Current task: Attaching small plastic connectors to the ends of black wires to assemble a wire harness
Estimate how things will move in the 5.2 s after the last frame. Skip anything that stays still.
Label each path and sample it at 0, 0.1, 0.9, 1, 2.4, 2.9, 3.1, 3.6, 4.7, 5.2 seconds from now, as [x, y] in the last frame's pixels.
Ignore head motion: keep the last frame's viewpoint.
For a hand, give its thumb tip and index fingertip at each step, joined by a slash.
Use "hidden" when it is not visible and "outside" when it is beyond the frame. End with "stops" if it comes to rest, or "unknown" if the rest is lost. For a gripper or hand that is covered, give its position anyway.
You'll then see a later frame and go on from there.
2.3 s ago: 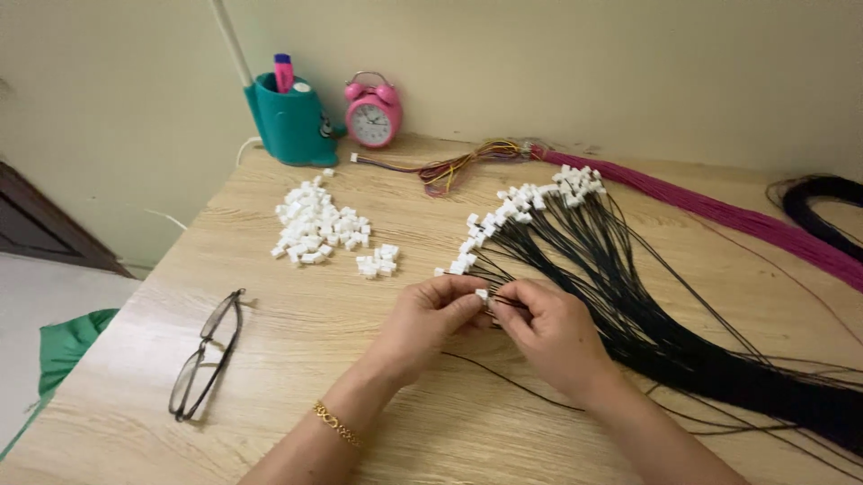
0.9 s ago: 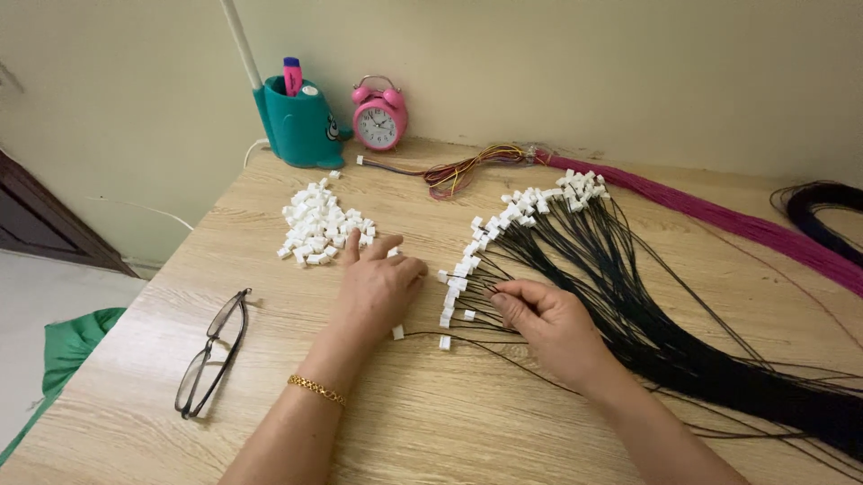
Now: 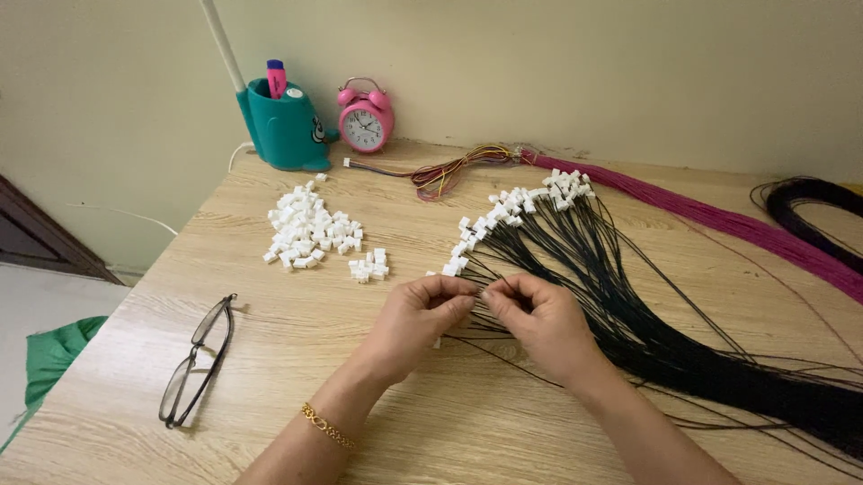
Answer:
single black wire: hidden hidden hidden hidden hidden hidden hidden [489, 277] [478, 295] [484, 292]
left hand: [472, 301]/[475, 289] [467, 296]/[475, 278] [449, 279]/[463, 272] [449, 278]/[463, 274] [469, 301]/[472, 284] [438, 290]/[447, 264] [369, 269]/[373, 253] [367, 278]/[360, 263] [441, 277]/[457, 278] [455, 296]/[460, 276]

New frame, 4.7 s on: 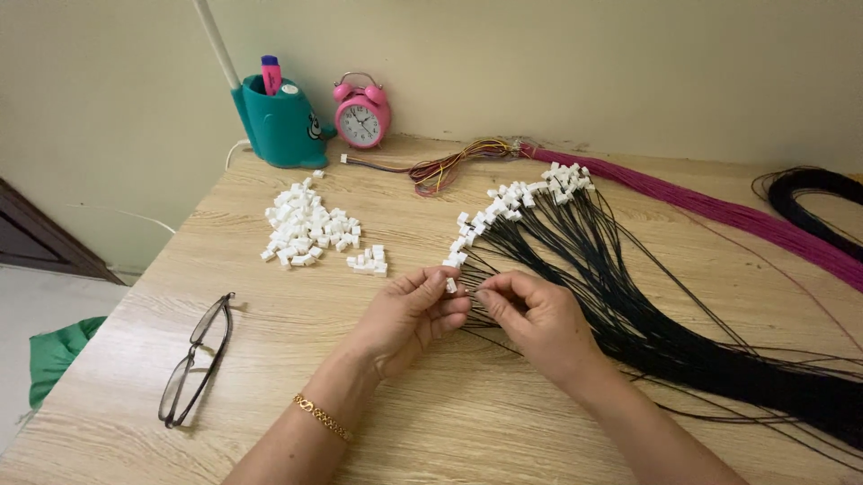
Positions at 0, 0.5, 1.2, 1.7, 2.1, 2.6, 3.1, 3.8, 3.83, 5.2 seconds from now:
small white plastic connector: [450, 284] [456, 282] [462, 292] [462, 294] [463, 296] [467, 296] [467, 293] hidden hidden hidden
left hand: [440, 273]/[457, 273] [455, 291]/[460, 272] [462, 303]/[465, 283] [463, 300]/[465, 285] [466, 304]/[466, 287] [468, 300]/[467, 288] [468, 297]/[468, 283] [402, 280]/[409, 267] [399, 288]/[408, 274] [486, 289]/[467, 243]
right hand: [483, 297]/[478, 291] [489, 291]/[486, 289] [485, 298]/[487, 299] [485, 300]/[489, 300] [485, 302]/[489, 303] [483, 301]/[486, 308] [480, 300]/[475, 302] [476, 342]/[493, 273] [476, 341]/[495, 275] [550, 241]/[582, 219]

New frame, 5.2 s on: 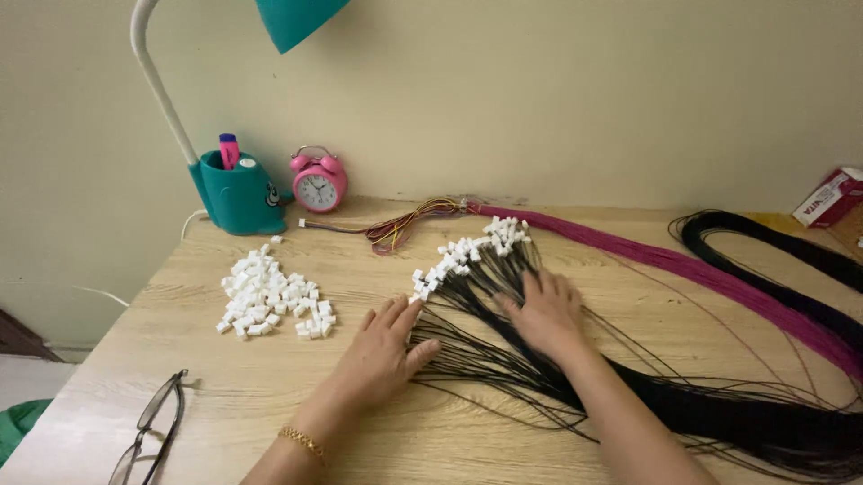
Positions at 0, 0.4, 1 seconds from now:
bundle of black wires with white connectors: [573, 375] [563, 411] [538, 421]
left hand: [437, 344]/[419, 300] [434, 417]/[410, 352] [394, 325]/[378, 290]
right hand: [495, 293]/[523, 269] [472, 347]/[487, 306] [448, 337]/[460, 296]

